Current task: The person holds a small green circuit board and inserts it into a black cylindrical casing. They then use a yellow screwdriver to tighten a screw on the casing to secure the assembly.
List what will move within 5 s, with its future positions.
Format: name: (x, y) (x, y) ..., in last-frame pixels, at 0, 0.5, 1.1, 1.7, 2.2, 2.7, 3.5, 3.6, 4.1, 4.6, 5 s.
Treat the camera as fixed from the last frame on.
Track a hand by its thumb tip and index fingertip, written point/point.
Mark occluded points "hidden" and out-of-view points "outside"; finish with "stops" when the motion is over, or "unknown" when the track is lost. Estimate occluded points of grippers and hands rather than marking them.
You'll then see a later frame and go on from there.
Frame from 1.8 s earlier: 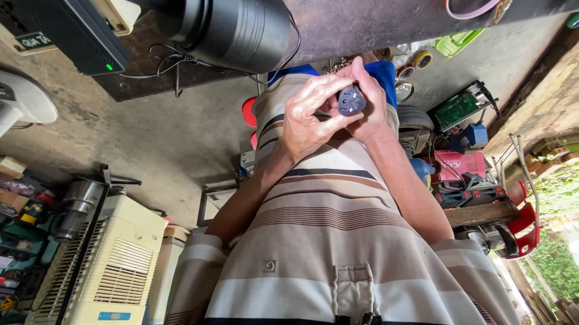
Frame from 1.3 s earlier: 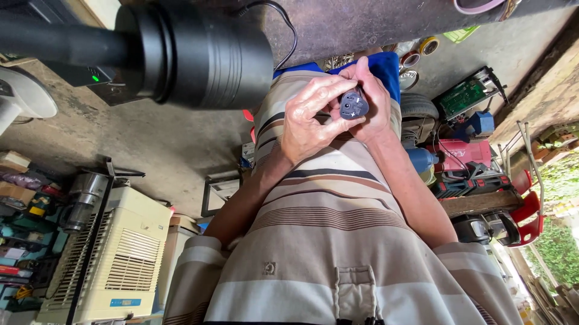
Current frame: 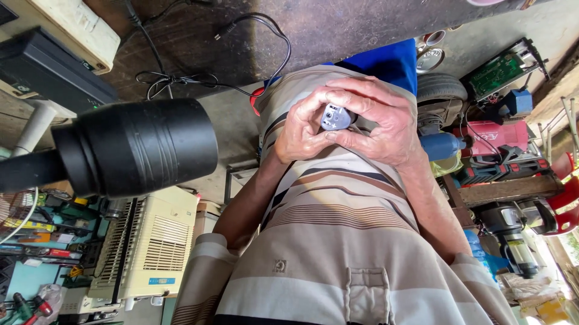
black cylindrical battery casing: (336, 116) (337, 117) (350, 73) (362, 65) (386, 94) (396, 69) (378, 68) (378, 69) (380, 70) (385, 72) (388, 72)
yellow-handled screwdriver: hidden hidden hidden hidden hidden hidden (468, 115) (461, 121) (451, 123) (447, 129) (447, 130)
left hand: (344, 140)/(346, 101) (351, 135)/(346, 100) (359, 72)/(360, 59) (381, 75)/(378, 64) (421, 74)/(414, 81) (440, 64)/(421, 41) (418, 59)/(398, 60) (420, 71)/(400, 62) (415, 80)/(404, 62) (409, 55)/(406, 69) (414, 55)/(408, 68)
right hand: (323, 136)/(329, 96) (326, 132)/(332, 98) outside outside unknown

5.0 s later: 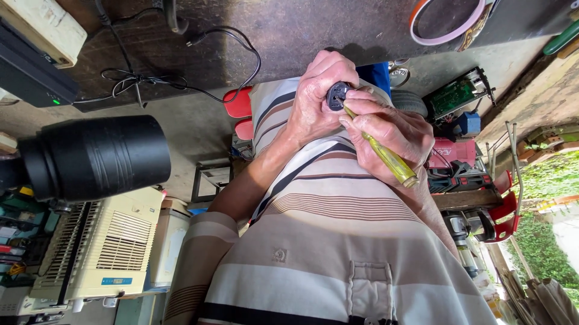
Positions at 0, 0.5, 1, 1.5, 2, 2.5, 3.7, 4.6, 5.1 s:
yellow-handled screwdriver: (380, 149) (384, 149) (384, 149) (380, 148) (361, 153) (365, 153) (397, 148) (382, 151) (380, 149)
left hand: (358, 84)/(355, 93) (358, 85)/(354, 96) (352, 91)/(354, 95) (358, 83)/(356, 93) (368, 83)/(353, 90) (371, 84)/(353, 88) (359, 95)/(352, 94) (353, 95)/(350, 98) (345, 102)/(350, 101)
right hand: (343, 119)/(355, 121) (343, 118)/(355, 123) (346, 122)/(360, 126) (344, 119)/(354, 124) (336, 115)/(345, 121) (332, 112)/(346, 119) (358, 128)/(372, 128) (346, 128)/(357, 129) (343, 125)/(354, 127)

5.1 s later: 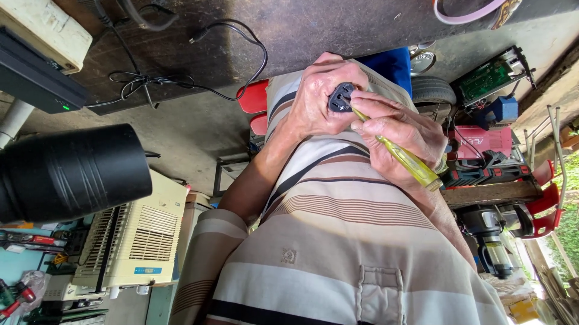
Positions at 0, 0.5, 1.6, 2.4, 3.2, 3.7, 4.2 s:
black cylindrical battery casing: (342, 97) (345, 97) (348, 105) (349, 104) (345, 104) (332, 61) (331, 60)
yellow-handled screwdriver: (395, 149) (397, 147) (419, 147) (393, 157) (385, 159) (476, 120) (368, 64)
left hand: (358, 97)/(362, 96) (356, 95)/(357, 97) (380, 95)/(366, 102) (369, 88)/(368, 103) (369, 89)/(360, 103) (380, 50)/(349, 47) (363, 67)/(352, 47)
right hand: (354, 123)/(366, 125) (355, 119)/(366, 123) (373, 123)/(391, 122) (358, 122)/(368, 128) (351, 126)/(363, 129) (428, 93)/(432, 92) (324, 68)/(361, 79)

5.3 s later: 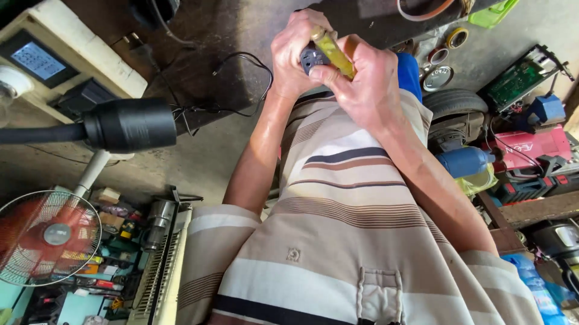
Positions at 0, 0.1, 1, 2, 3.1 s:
black cylindrical battery casing: (314, 58) (313, 58) (316, 54) (316, 83) (330, 98)
yellow-handled screwdriver: (336, 56) (346, 44) (335, 46) outside hidden
left hand: (329, 74)/(328, 42) (340, 56)/(330, 47) (334, 48)/(331, 39) (348, 72)/(330, 80) (350, 94)/(339, 93)
right hand: (309, 68)/(337, 65) (326, 54)/(328, 70) (314, 69)/(342, 63) outside (344, 101)/(344, 58)

